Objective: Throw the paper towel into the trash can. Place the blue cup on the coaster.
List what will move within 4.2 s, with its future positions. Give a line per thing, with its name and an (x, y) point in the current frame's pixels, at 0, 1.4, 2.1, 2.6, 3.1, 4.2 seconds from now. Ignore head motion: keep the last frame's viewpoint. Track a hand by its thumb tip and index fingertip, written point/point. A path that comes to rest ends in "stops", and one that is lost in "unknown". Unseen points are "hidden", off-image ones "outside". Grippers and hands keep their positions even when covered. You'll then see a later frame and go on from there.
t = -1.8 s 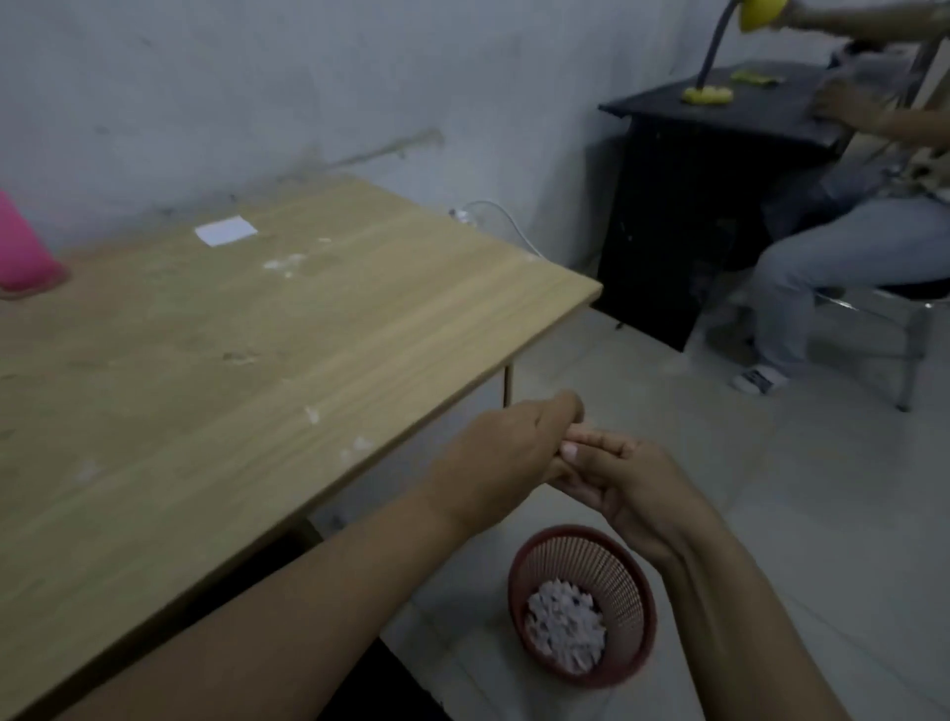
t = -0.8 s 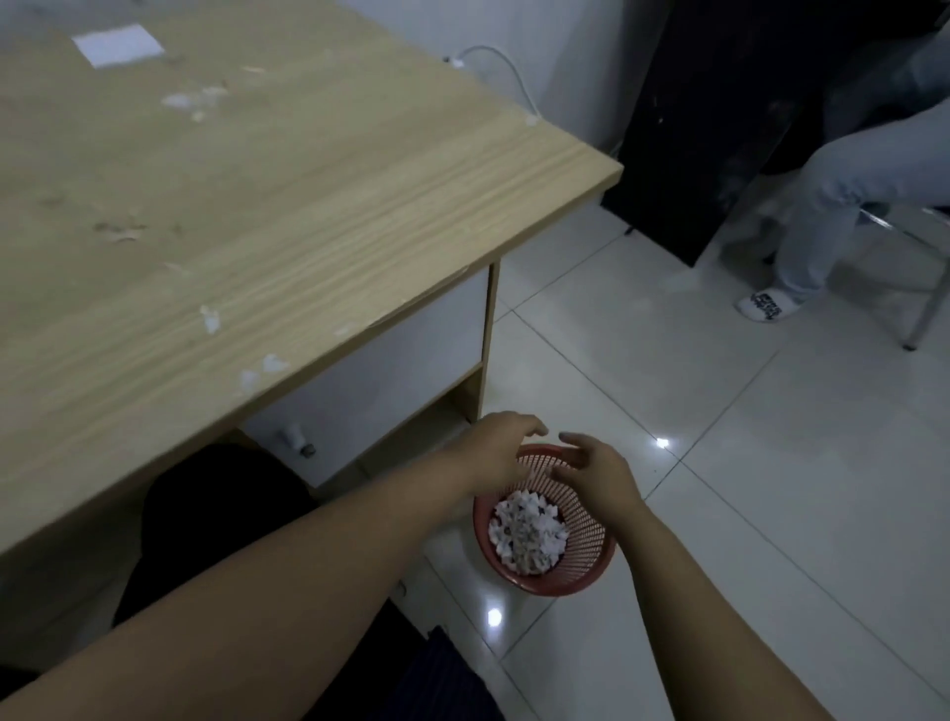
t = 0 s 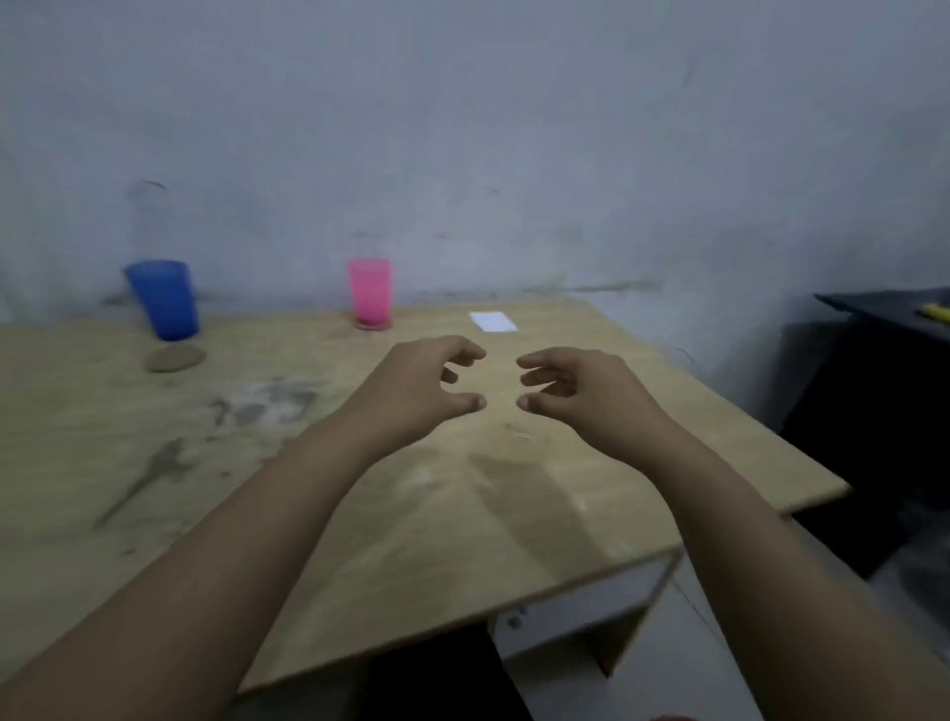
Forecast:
blue plastic cup: (165, 299) (165, 299) (214, 292) (310, 287) (314, 285) (265, 288)
round brown coaster: (175, 357) (157, 354) (188, 347) (262, 325) (273, 324) (270, 333)
left hand: (486, 403)/(486, 355) (187, 352)/(122, 333) (211, 353)/(170, 334) (278, 334)/(244, 315) (289, 329)/(250, 308) (262, 335)/(233, 317)
right hand: (517, 402)/(514, 361) (147, 330)/(193, 290) (197, 316)/(229, 296) (296, 310)/(318, 295) (299, 309)/(322, 293) (250, 317)/(284, 288)

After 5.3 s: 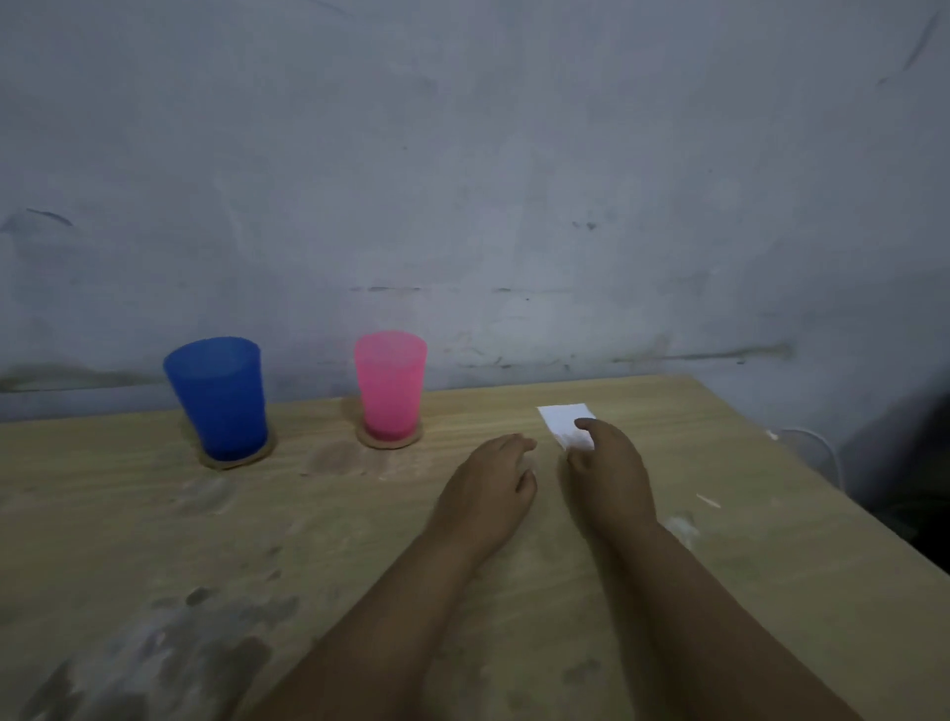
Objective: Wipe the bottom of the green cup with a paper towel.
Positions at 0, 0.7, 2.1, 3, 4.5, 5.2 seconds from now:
white paper towel: (567, 424) (562, 418) hidden outside outside outside
left hand: (529, 466)/(535, 433) (554, 438)/(558, 403) unknown
right hand: (579, 453)/(577, 421) (572, 420)/(568, 428) outside outside outside outside

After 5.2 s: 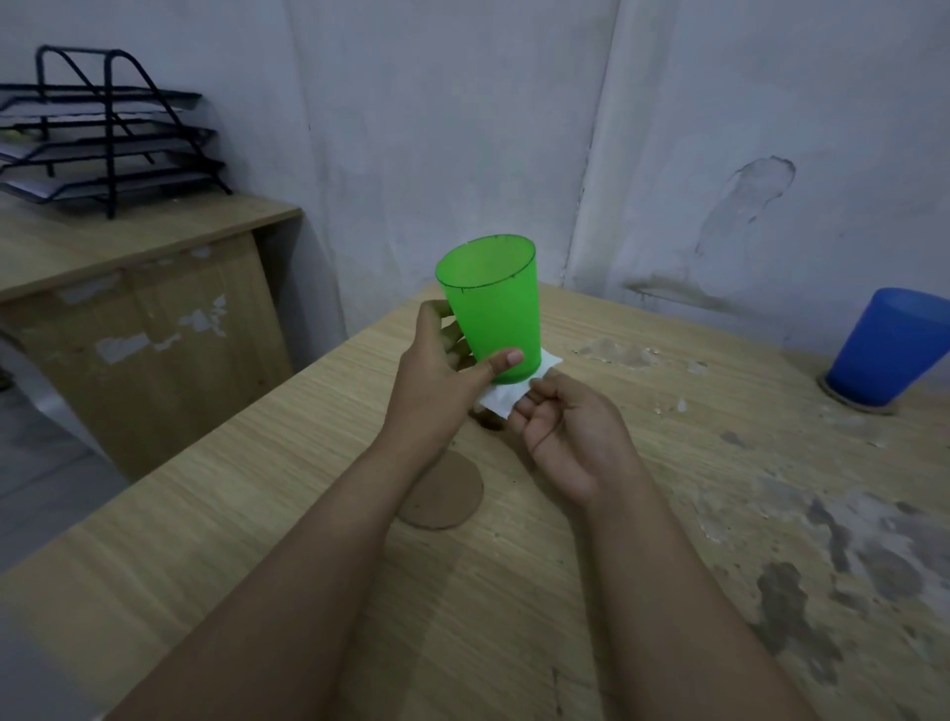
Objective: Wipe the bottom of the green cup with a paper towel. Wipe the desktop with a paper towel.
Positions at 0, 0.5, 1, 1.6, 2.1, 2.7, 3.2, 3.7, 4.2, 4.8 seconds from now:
white paper towel: (517, 387) (522, 387) (536, 379) (541, 380) (538, 380) (545, 365) (520, 387) (524, 392) (531, 393) (515, 374)
green plastic cup: (494, 306) (498, 308) (471, 292) (433, 323) stops
left hand: (521, 353)/(473, 311) (526, 353)/(475, 313) (503, 331)/(450, 297) (450, 354)/(407, 315) (443, 362)/(379, 311) (513, 361)/(510, 340) (491, 374)/(510, 359) (474, 380)/(516, 362) (501, 348)/(515, 351) (481, 368)/(482, 348)
right hand: (523, 382)/(496, 354) (542, 360)/(501, 339) (553, 376)/(534, 359) (546, 387)/(539, 361) (541, 386)/(531, 357) (540, 371)/(534, 342) (551, 388)/(540, 371) (542, 361)/(511, 366) (552, 381)/(548, 366) (538, 392)/(532, 357)

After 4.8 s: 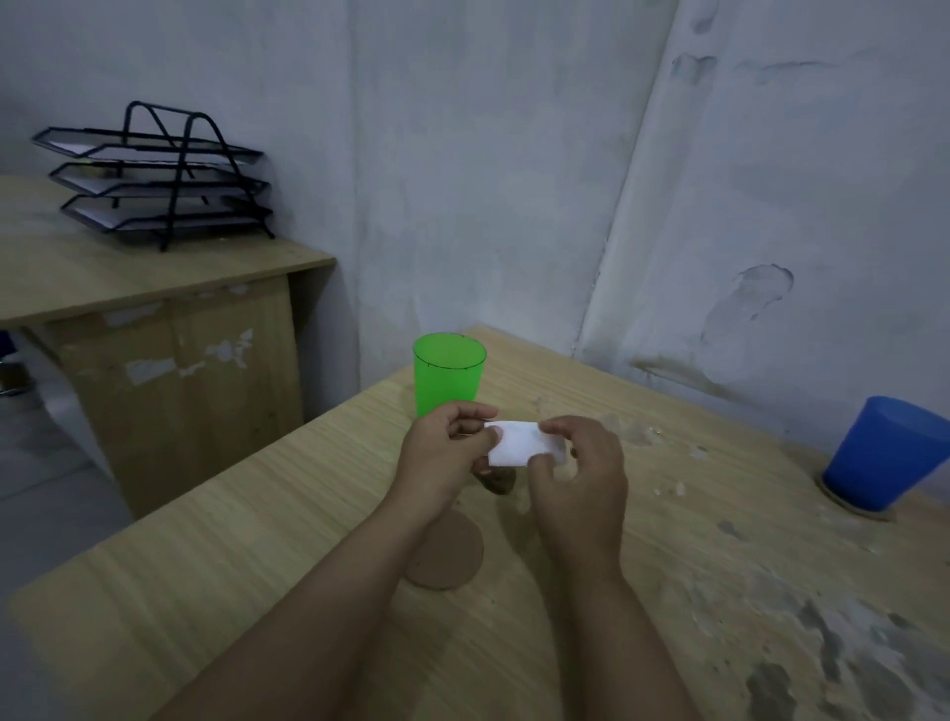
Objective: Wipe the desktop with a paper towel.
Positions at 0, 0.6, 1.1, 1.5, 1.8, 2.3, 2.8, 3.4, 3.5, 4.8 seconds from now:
white paper towel: (524, 443) (547, 440) (495, 455) (477, 454) (500, 461) (500, 459) (483, 459) (515, 485) (532, 481) (502, 479)
left hand: (492, 433)/(495, 414) (492, 494)/(484, 466) (550, 660)/(520, 610) (551, 620)/(513, 550) (559, 663)/(518, 610) (551, 607)/(497, 511) stops
right hand: (544, 463)/(541, 429) (565, 455)/(547, 434) (504, 473)/(490, 458) (493, 462)/(467, 448) (502, 471)/(488, 457) (508, 478)/(478, 452) (491, 487)/(470, 456) (532, 505)/(502, 477) (544, 496)/(514, 470) (517, 492)/(484, 470)

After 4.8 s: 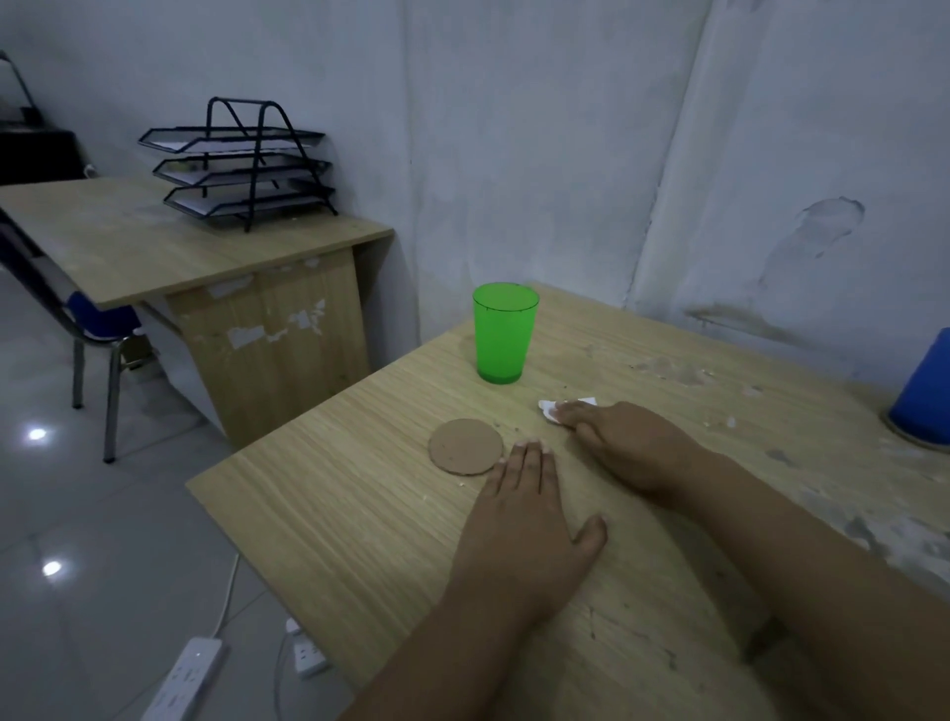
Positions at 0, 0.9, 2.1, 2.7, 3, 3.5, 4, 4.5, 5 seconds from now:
white paper towel: (555, 409) (562, 382) (591, 455) (571, 493) (572, 494) (570, 483) (571, 480) (616, 387) (573, 406)
left hand: (601, 506)/(545, 430) (602, 508)/(547, 430) (547, 454)/(553, 427) (548, 475)/(571, 469) (541, 476)/(574, 475) (550, 470)/(547, 456) (574, 469)/(555, 455) (592, 493)/(592, 452) (596, 488)/(565, 429)
right hand: (569, 419)/(539, 402) (564, 398)/(544, 376) (602, 468)/(593, 457) (587, 489)/(568, 484) (578, 497)/(574, 484) (578, 474)/(563, 468) (571, 486)/(563, 466) (623, 391)/(607, 382) (575, 413)/(573, 414)

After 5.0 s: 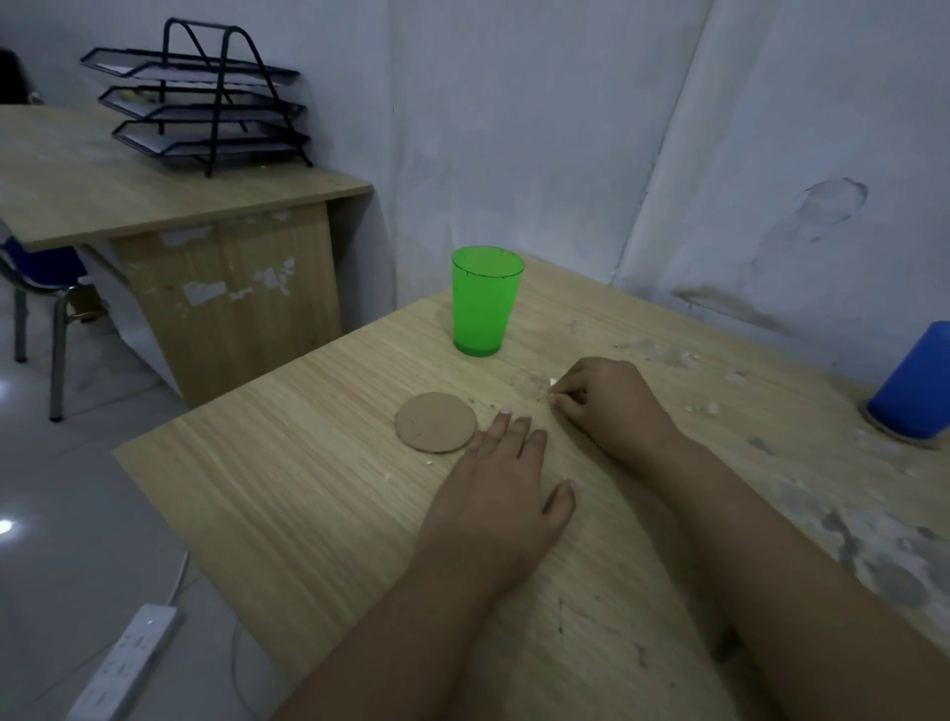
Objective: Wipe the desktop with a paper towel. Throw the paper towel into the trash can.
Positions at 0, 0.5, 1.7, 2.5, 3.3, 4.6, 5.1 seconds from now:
white paper towel: (554, 385) (549, 370) hidden hidden (621, 409) hidden hidden
left hand: (573, 473)/(544, 409) (572, 472)/(545, 410) (572, 473)/(544, 406) (570, 470)/(542, 406) (614, 451)/(621, 388) unknown
right hand: (555, 392)/(553, 393) (570, 380)/(554, 370) (539, 403)/(521, 403) (572, 385)/(555, 384) (632, 420)/(615, 402) unknown

